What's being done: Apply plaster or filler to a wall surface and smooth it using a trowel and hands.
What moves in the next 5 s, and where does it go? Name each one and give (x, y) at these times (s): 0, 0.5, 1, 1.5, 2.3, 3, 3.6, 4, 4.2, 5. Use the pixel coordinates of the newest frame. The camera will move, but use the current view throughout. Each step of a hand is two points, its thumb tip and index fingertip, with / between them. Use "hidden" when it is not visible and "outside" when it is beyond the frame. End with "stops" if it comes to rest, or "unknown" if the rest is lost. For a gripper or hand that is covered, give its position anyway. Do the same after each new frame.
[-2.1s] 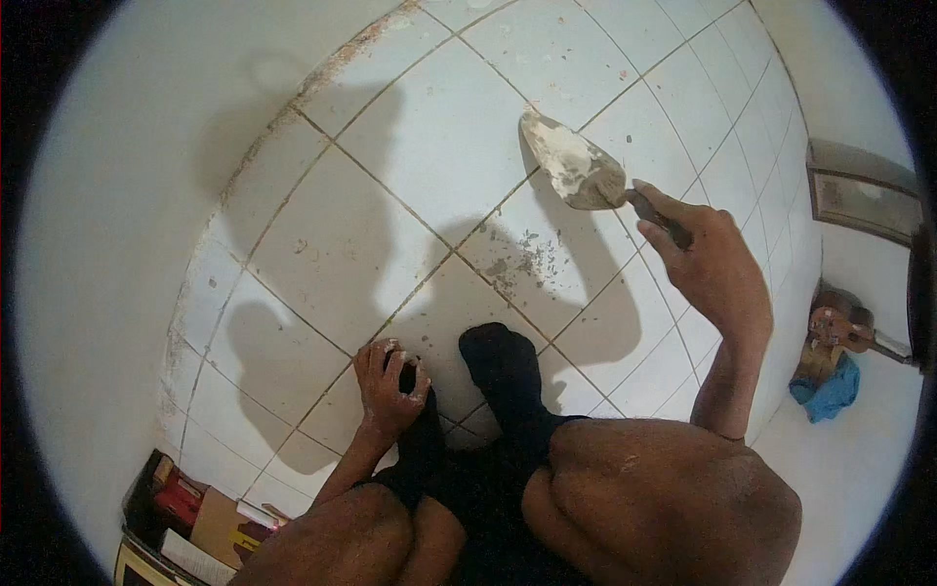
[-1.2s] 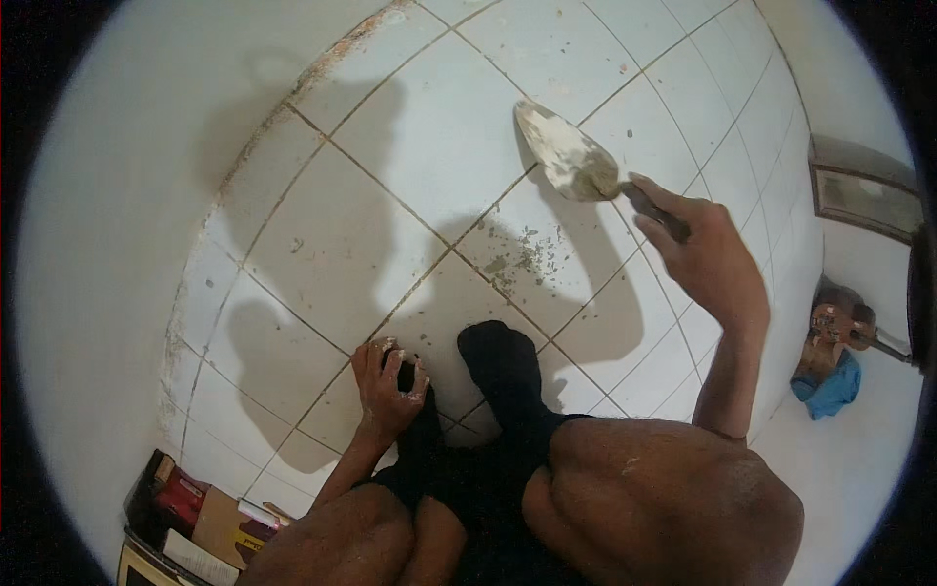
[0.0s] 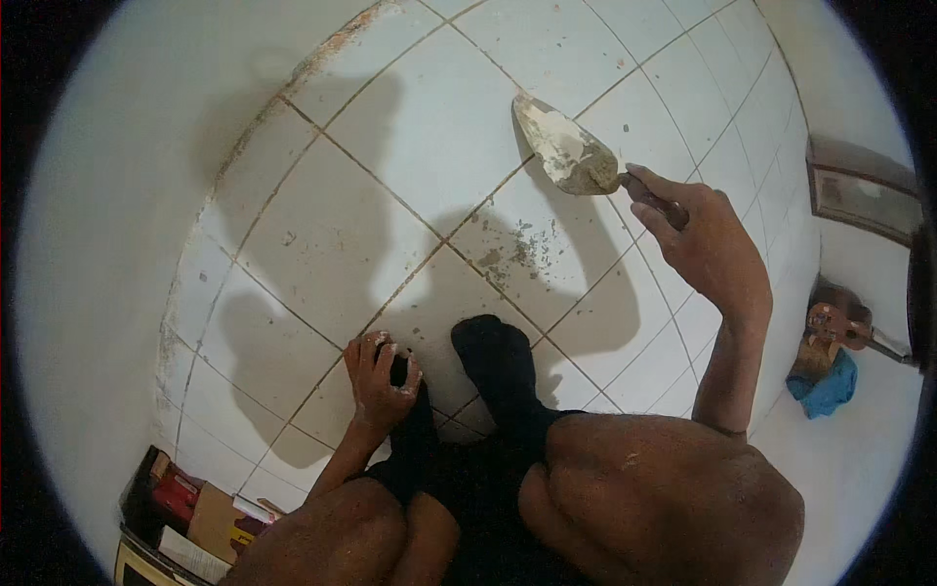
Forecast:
metal trowel with dark handle: (575, 155) (585, 157) (586, 157) (570, 145) (575, 143) (591, 174) (589, 162) (590, 160) (592, 167) (584, 147)
right hand: (653, 212)/(648, 182) (654, 210)/(647, 171) (660, 208)/(657, 170) (648, 198)/(642, 162) (645, 217)/(641, 180) (657, 230)/(653, 190) (655, 227)/(651, 194) (657, 225)/(653, 191) (654, 226)/(650, 200) (654, 216)/(651, 172)

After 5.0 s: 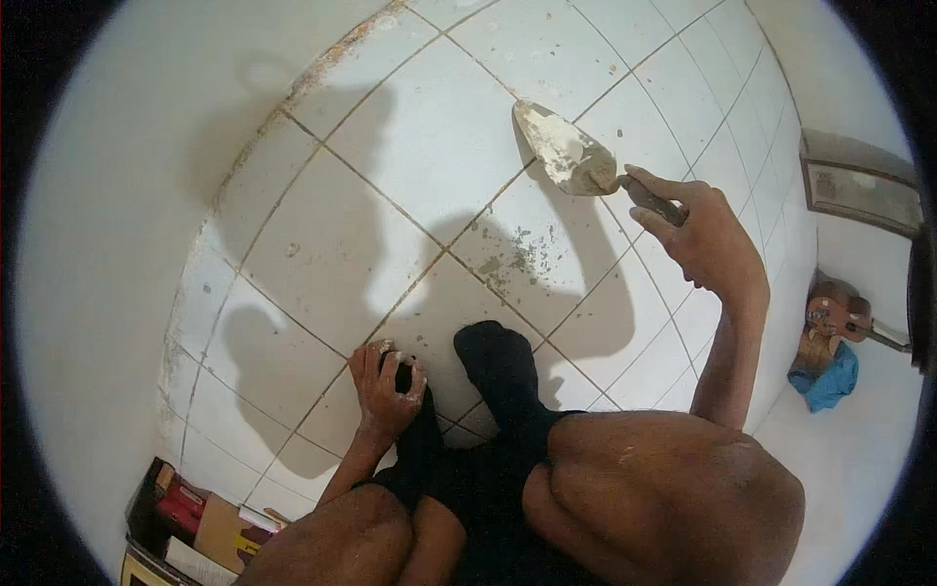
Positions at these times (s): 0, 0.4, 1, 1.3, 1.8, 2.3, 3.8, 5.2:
metal trowel with dark handle: (575, 157) (523, 137) (498, 87) (435, 169) (469, 119) (431, 211) (572, 187) (365, 267)
right hand: (644, 221)/(641, 179) (595, 194)/(588, 149) (550, 150)/(551, 119) (513, 228)/(508, 191) (545, 176)/(534, 151) (533, 243)/(517, 210) (615, 268)/(621, 240) (476, 280)/(470, 249)

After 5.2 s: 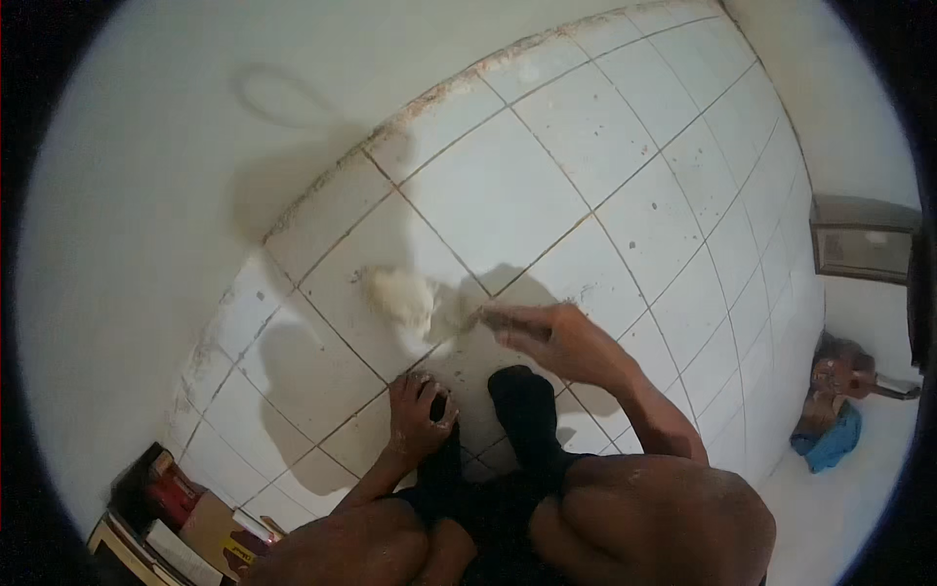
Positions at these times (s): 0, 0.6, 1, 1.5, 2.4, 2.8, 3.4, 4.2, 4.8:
metal trowel with dark handle: (420, 302) (508, 200) (457, 238) (483, 204) (459, 189) (454, 177) (454, 185) (472, 141) (489, 130)
right hand: (518, 325)/(513, 298) (549, 303)/(557, 262) (519, 323)/(508, 278) (524, 281)/(523, 248) (502, 260)/(503, 233) (504, 259)/(504, 233) (499, 258)/(499, 232) (510, 224)/(514, 200) (521, 207)/(522, 180)

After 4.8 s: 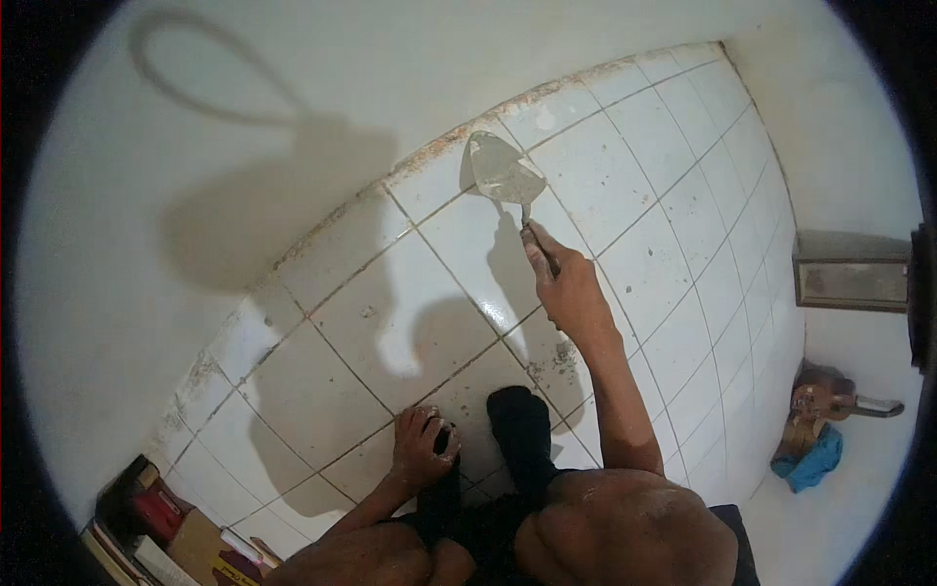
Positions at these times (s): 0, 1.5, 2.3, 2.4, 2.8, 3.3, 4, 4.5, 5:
metal trowel with dark handle: (508, 176) (521, 176) (519, 151) (523, 177) (524, 165) (521, 172) (523, 170) (513, 173) (512, 151)
right hand: (534, 253)/(534, 226) (553, 234)/(549, 214) (552, 216)/(552, 205) (553, 226)/(552, 216) (557, 224)/(555, 218) (548, 225)/(549, 213) (555, 225)/(552, 218) (548, 235)/(542, 222) (540, 223)/(535, 210)

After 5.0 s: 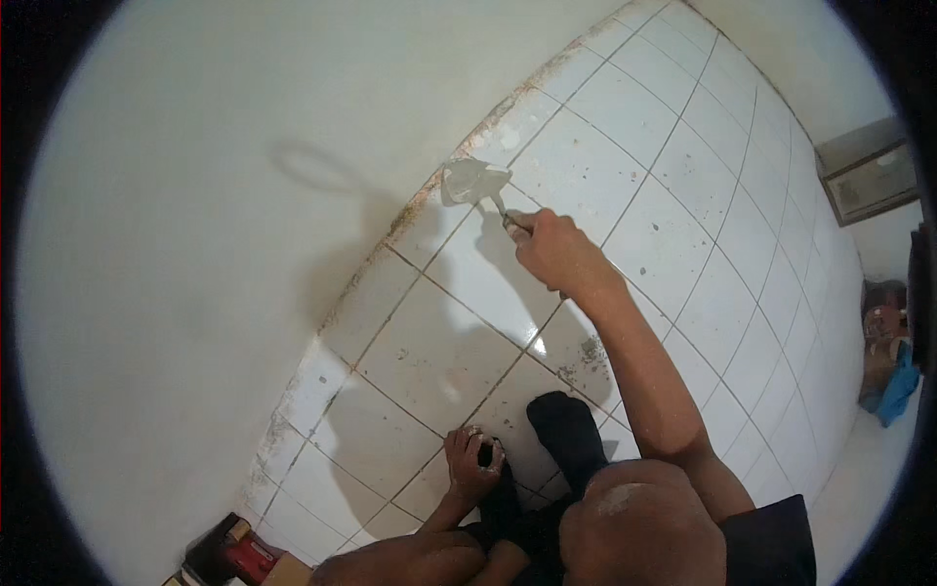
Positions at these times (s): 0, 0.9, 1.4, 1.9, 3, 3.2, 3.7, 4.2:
metal trowel with dark handle: (480, 183) (488, 186) (481, 190) (492, 205) (479, 199) (480, 195) (479, 205) (481, 186)
left hand: (494, 447)/(486, 440) (501, 450)/(491, 440) (507, 454)/(494, 441) (512, 455)/(499, 441) (503, 445)/(490, 436) stops

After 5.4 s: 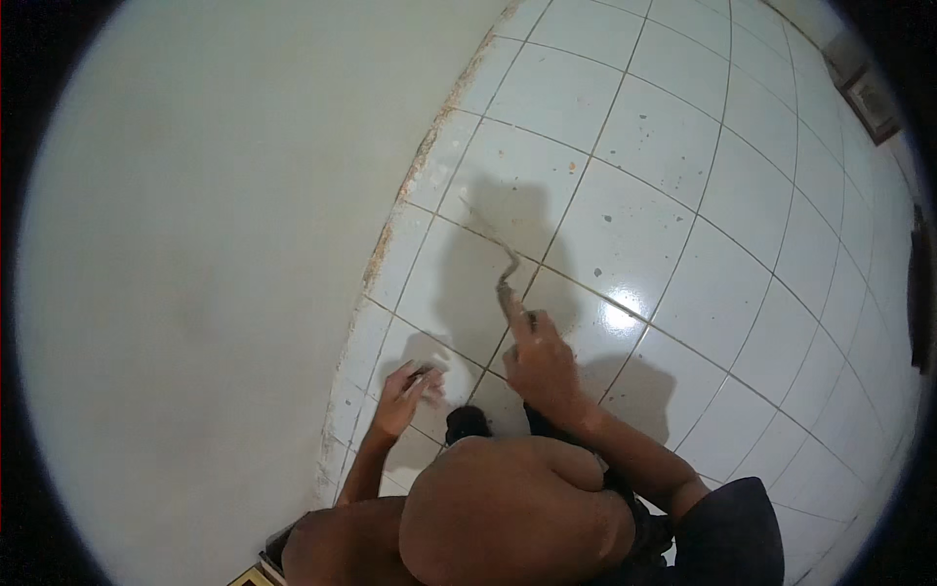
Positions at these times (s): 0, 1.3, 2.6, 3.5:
metal trowel with dark handle: (498, 243) (569, 264) (559, 256) (551, 277)
left hand: (432, 377)/(435, 367) (379, 327)/(374, 326) (567, 276)/(538, 251) (564, 295)/(540, 272)
right hand: (509, 350)/(515, 302) (576, 239)/(573, 221) (571, 255)/(566, 247) (566, 274)/(563, 262)

